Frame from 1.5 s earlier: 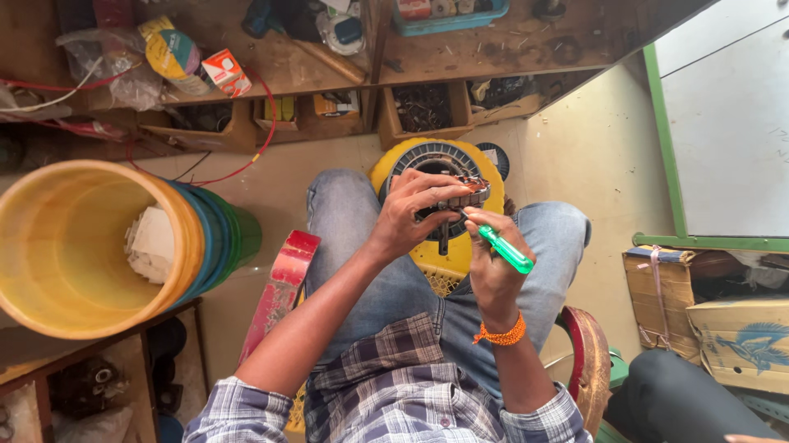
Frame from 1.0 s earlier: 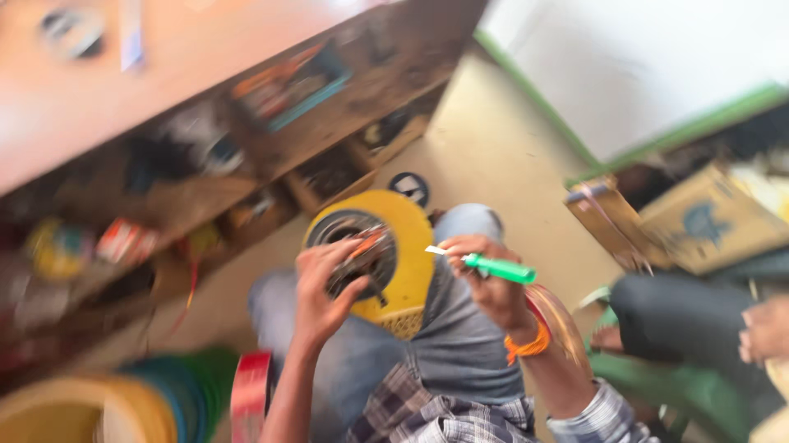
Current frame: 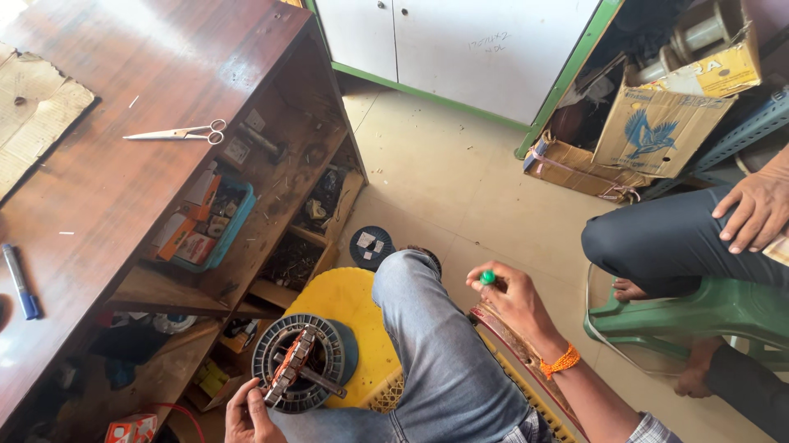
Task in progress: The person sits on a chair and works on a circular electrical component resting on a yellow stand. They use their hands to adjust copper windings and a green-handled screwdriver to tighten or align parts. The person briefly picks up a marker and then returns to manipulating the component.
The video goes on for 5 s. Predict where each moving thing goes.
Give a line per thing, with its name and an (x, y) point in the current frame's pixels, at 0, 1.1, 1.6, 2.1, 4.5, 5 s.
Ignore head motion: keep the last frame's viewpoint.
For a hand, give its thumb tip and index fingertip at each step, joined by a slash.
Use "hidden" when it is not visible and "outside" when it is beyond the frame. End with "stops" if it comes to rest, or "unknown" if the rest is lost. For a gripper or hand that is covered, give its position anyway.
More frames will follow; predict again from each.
green-handled screwdriver: (488, 279) (521, 256) (492, 270) (513, 276) (491, 315) (489, 319)
left hand: (251, 385)/(252, 376) (255, 367)/(262, 360) unknown
right hand: (473, 285)/(472, 279) (531, 250)/(511, 251) (498, 265)/(478, 275) (524, 259)/(503, 278) (470, 319)/(472, 317) (469, 329)/(475, 330)

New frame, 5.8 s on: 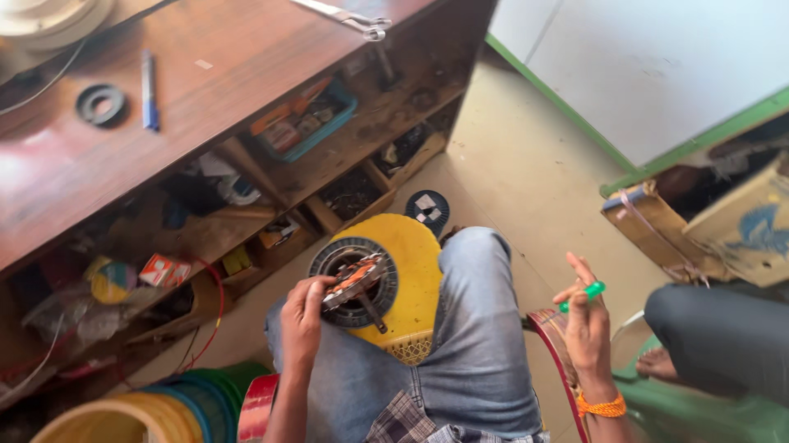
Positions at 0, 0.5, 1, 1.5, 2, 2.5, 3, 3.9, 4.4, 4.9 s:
green-handled screwdriver: (582, 297) (470, 198) hidden hidden hidden hidden hidden hidden hidden hidden
left hand: (315, 284)/(330, 282) (330, 278)/(341, 275) (331, 280)/(340, 276) (351, 303)/(335, 284) (369, 298)/(354, 277) (371, 296)/(355, 276) (370, 297)/(352, 274) (350, 277)/(319, 222) (348, 280)/(310, 224) (377, 294)/(357, 268)
right hand: (585, 296)/(564, 295) (471, 208)/(464, 176) (308, 98)/(306, 96) (414, 287)/(408, 280) (400, 300)/(403, 298) (369, 271)/(370, 267) (357, 259)/(361, 252) (379, 277)/(384, 273) (374, 310)/(376, 310) (427, 277)/(424, 273)

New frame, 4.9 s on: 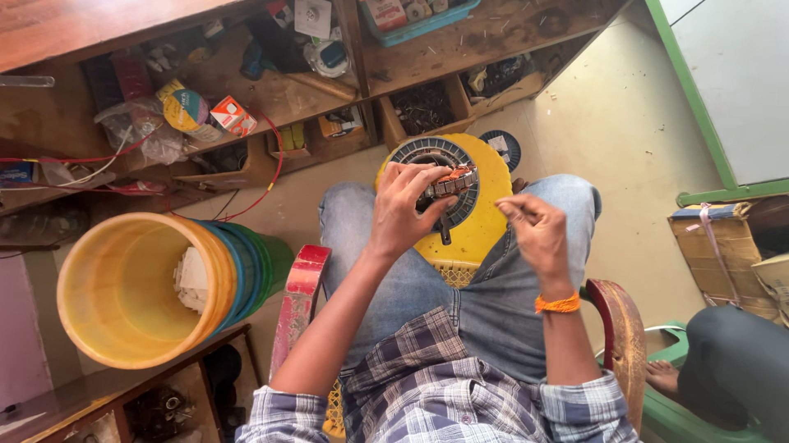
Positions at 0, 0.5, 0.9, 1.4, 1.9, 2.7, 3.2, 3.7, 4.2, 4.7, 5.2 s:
left hand: (454, 201)/(447, 166) (453, 197)/(443, 169) (450, 164)/(399, 102) (425, 175)/(418, 103) (426, 173)/(413, 103) (453, 200)/(446, 168) (454, 195)/(443, 170) (445, 155)/(401, 86) (423, 179)/(409, 104) (424, 182)/(422, 113) (442, 199)/(439, 159)
right hand: (500, 206)/(496, 202) (459, 145)/(461, 143) (442, 144)/(449, 137) (442, 203)/(450, 202) (434, 221)/(437, 221) (496, 204)/(500, 203) (456, 156)/(456, 153) (447, 145)/(447, 141) (444, 197)/(450, 195) (432, 217)/(432, 218) (474, 207)/(477, 204)

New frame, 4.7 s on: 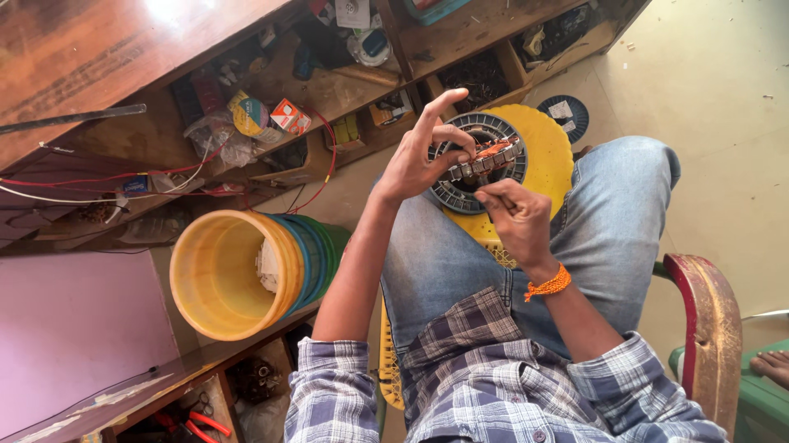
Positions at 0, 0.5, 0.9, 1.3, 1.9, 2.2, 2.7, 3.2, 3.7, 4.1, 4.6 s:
copper-wound stator with shaft: (482, 161) (483, 155) (492, 156) (493, 160) (496, 158) (492, 159) (484, 161) (484, 161) (499, 159) (497, 155) (489, 162)
left hand: (468, 160)/(460, 89) (487, 175)/(480, 134) (498, 171)/(494, 140) (505, 171)/(494, 139) (510, 173)/(497, 137) (511, 161)/(479, 119) (483, 155)/(467, 72) (473, 164)/(474, 89) (508, 172)/(494, 143) (508, 171)/(491, 137) (496, 141)/(459, 73)
right hand: (480, 195)/(480, 196) (524, 181)/(528, 178) (526, 152)/(528, 144) (505, 145)/(503, 138) (517, 140)/(517, 137) (499, 135)/(504, 131) (508, 150)/(516, 146) (494, 206)/(491, 202) (556, 154)/(555, 150) (499, 125)/(504, 120) (494, 133)/(502, 125)

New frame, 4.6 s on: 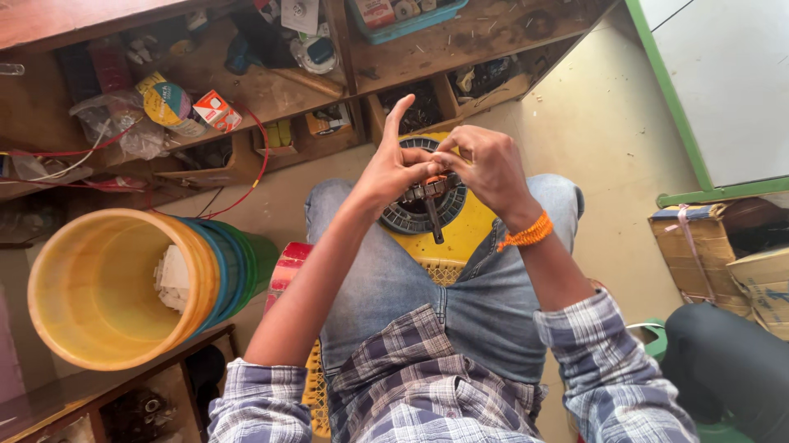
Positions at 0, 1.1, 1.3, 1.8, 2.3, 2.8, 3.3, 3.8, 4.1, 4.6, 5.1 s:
left hand: (436, 165)/(405, 96) (415, 179)/(404, 123) (409, 178)/(403, 127) (442, 198)/(437, 167) (443, 194)/(432, 168) (435, 173)/(388, 113) (413, 186)/(412, 115) (412, 186)/(439, 146) (414, 185)/(439, 167) (442, 196)/(434, 166) (444, 201)/(433, 171)
right hand: (435, 157)/(443, 150) (416, 217)/(419, 220) (428, 214)/(429, 217) (464, 194)/(467, 190) (441, 162)/(445, 157) (429, 155)/(436, 148) (431, 203)/(437, 201) (427, 214)/(429, 220) (434, 215)/(435, 217) (470, 190)/(473, 189) (472, 178)/(472, 174)

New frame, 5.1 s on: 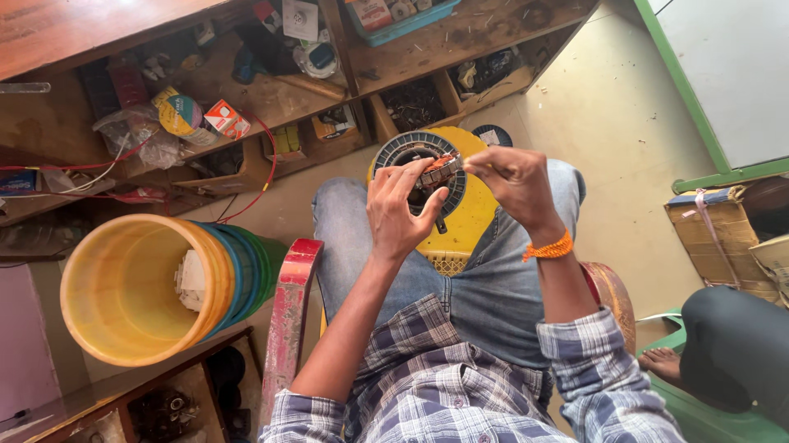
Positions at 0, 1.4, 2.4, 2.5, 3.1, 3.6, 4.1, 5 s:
left hand: (443, 190)/(430, 160) (427, 156)/(382, 104) (418, 175)/(412, 103) (418, 175)/(416, 108) (441, 190)/(432, 144) (447, 182)/(435, 157) (448, 182)/(428, 146) (447, 182)/(433, 155)
right hand: (471, 166)/(470, 162) (426, 145)/(431, 139) (426, 203)/(428, 201) (429, 206)/(431, 206) (476, 184)/(478, 180) (447, 147)/(451, 142) (434, 138)/(437, 135) (440, 133)/(446, 130)

